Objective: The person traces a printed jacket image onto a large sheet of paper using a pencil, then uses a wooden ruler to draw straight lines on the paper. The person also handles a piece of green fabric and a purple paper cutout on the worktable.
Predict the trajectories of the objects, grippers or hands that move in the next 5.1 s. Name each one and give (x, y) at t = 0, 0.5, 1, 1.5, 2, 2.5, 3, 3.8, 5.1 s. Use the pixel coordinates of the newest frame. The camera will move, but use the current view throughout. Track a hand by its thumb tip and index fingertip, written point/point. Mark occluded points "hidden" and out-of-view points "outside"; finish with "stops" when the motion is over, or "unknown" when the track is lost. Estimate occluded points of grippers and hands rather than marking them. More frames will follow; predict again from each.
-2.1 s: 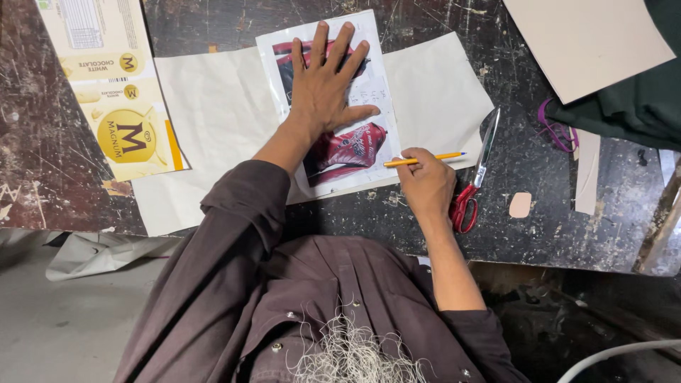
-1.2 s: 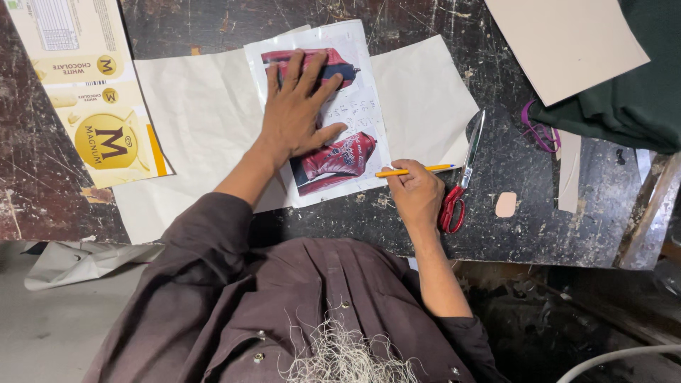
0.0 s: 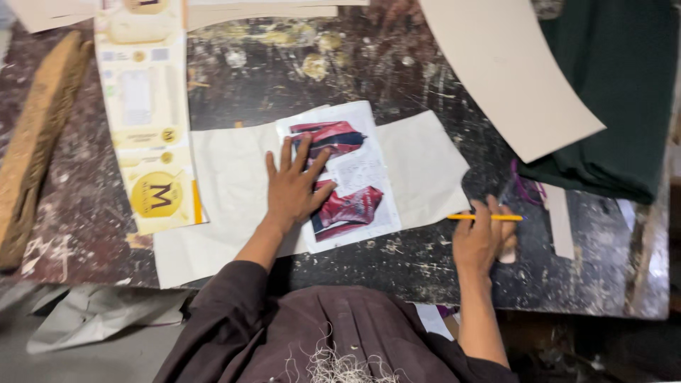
yellow pencil-like pen: (484, 217) (478, 192) (452, 266) (436, 279) (375, 269) (382, 275) stops
printed sheet with red jacket photos: (338, 177) (334, 178) (323, 207) (323, 206) (318, 199) (326, 202) (328, 206) (323, 205) (319, 206)
large white paper pattern piece: (298, 197) (306, 197) (294, 212) (293, 208) (292, 202) (295, 210) stops
left hand: (335, 185)/(329, 149) (335, 187)/(327, 154) (316, 219)/(320, 186) (318, 218)/(322, 185) (319, 214)/(321, 176) (323, 222)/(323, 179) (327, 226)/(326, 184) (330, 207)/(331, 156) (329, 209)/(332, 156)
right hand: (466, 211)/(475, 203) (453, 174)/(471, 179) (421, 259)/(445, 263) (408, 268)/(421, 270) (354, 275)/(359, 259) (362, 281)/(367, 269) (365, 285)/(370, 274) stops

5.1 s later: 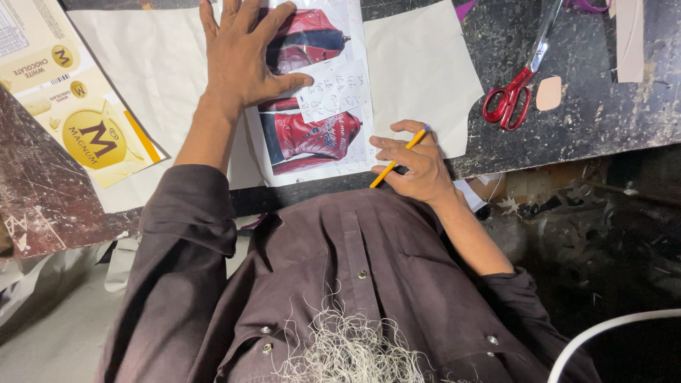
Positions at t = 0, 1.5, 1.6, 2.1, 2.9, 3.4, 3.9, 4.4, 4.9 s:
yellow pencil-like pen: (399, 157) (560, 169) (533, 173) (491, 172) (482, 157) (485, 158) (486, 153) outside outside
printed sheet with red jacket photos: (298, 85) (302, 87) (301, 89) (303, 91) (300, 89) (302, 85) (309, 83) (312, 18) outside
large white paper pattern piece: (266, 101) (266, 101) (266, 101) (266, 101) (266, 101) (277, 98) (284, 101) (301, 49) (274, 28)
left hand: (312, 87)/(294, 3) (355, 150)/(340, 58) (355, 151)/(340, 55) (356, 152)/(337, 54) (359, 150)/(341, 55) (357, 152)/(342, 56) (323, 107)/(296, 35) (217, 104)/(167, 70) (329, 183)/(290, 153)
right hand: (377, 170)/(382, 159) (556, 148)/(548, 143) (531, 152)/(521, 149) (470, 160)/(478, 157) (450, 153)/(469, 148) (452, 152)/(471, 147) (452, 150)/(472, 143) outside unknown

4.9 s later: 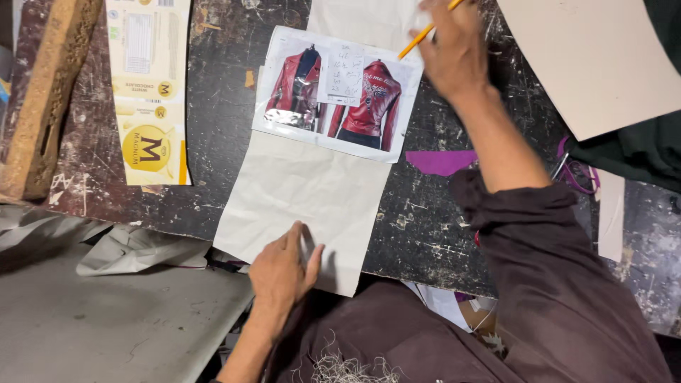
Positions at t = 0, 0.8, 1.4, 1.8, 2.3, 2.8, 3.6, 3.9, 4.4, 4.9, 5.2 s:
yellow pencil-like pen: (482, 124) (414, 128) (412, 206) (409, 193) (408, 195) (407, 195) (407, 195) (408, 196) (411, 221) stops
printed sheet with red jacket photos: (337, 95) (336, 120) (358, 153) (349, 142) (351, 143) (352, 144) (349, 145) (351, 144) (350, 142) stops
large white paper pattern piece: (330, 122) (334, 147) (341, 158) stops
left hand: (326, 254)/(304, 217) (308, 283)/(323, 261) (310, 235)/(310, 221) (328, 143)/(326, 109) (388, 140)/(384, 91) (392, 141)/(386, 90) (392, 143)/(385, 93) (385, 135)/(386, 93) (372, 153)/(385, 93) stops

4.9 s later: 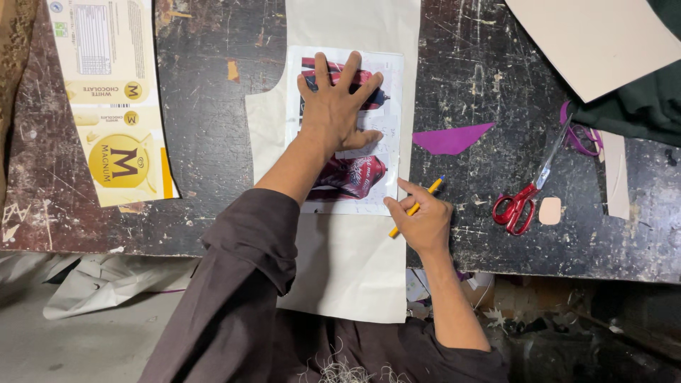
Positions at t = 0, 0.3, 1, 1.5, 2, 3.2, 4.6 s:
yellow pencil-like pen: (416, 207) (417, 207) (447, 205) (427, 205) (423, 198) (448, 123) (432, 53)
left hand: (374, 141)/(377, 76) (374, 143)/(377, 77) (377, 151)/(378, 77) (379, 154)/(379, 75) (382, 153)/(380, 73) (380, 129)/(376, 77) (380, 130)/(376, 79)
right hand: (388, 201)/(399, 182) (388, 202)/(398, 183) (433, 196)/(448, 180) (407, 191)/(423, 194) (394, 189)/(413, 179) (435, 106)/(420, 116) (405, 67)/(412, 50)

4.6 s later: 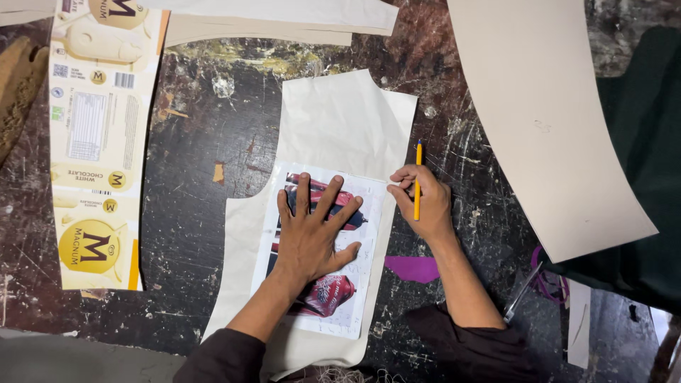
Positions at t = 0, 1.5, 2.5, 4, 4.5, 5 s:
yellow pencil-like pen: (417, 181) (415, 188) (334, 159) (443, 190) (426, 190) (410, 187)
printed sheet with red jacket photos: (319, 251) (322, 246) (318, 247) (335, 250) stops
left hand: (356, 246)/(358, 199) (358, 246)/(359, 200) (360, 243)/(356, 204) (371, 248)/(374, 203) (376, 250)/(377, 204) (376, 250)/(377, 204)
right hand: (390, 187)/(398, 174) (388, 187)/(394, 180) (316, 162)/(317, 158) (425, 184)/(423, 177) (408, 188)/(407, 179) (395, 189)/(395, 178)

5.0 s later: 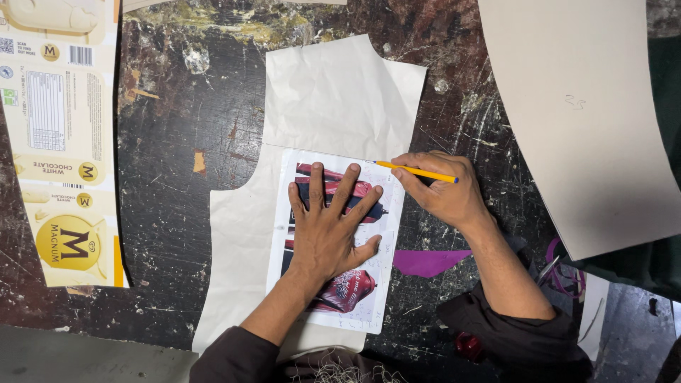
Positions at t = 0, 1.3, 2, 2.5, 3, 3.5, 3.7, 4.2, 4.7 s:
yellow pencil-like pen: (416, 171) (432, 242) (432, 241) (432, 244) (438, 242) (441, 231) (438, 231) (436, 185) (440, 170)
printed sheet with red jacket photos: (334, 240) (345, 227) (344, 214) (343, 216) (346, 213) (343, 216) (343, 219) (342, 219) (348, 221)
left hand: (377, 239)/(379, 190) (294, 248)/(288, 202) (294, 231)/(290, 185) (291, 233)/(287, 186) (286, 233)/(287, 195) (291, 237)/(290, 199) (290, 232)/(287, 197) (318, 206)/(307, 161) (319, 207)/(307, 165)
right hand: (399, 173)/(399, 161) (405, 241)/(420, 212) (406, 235)/(420, 205) (405, 237)/(419, 207) (407, 236)/(421, 206) (409, 225)/(424, 193) (408, 224)/(423, 194) (421, 195)/(434, 171) (413, 183)/(427, 176)

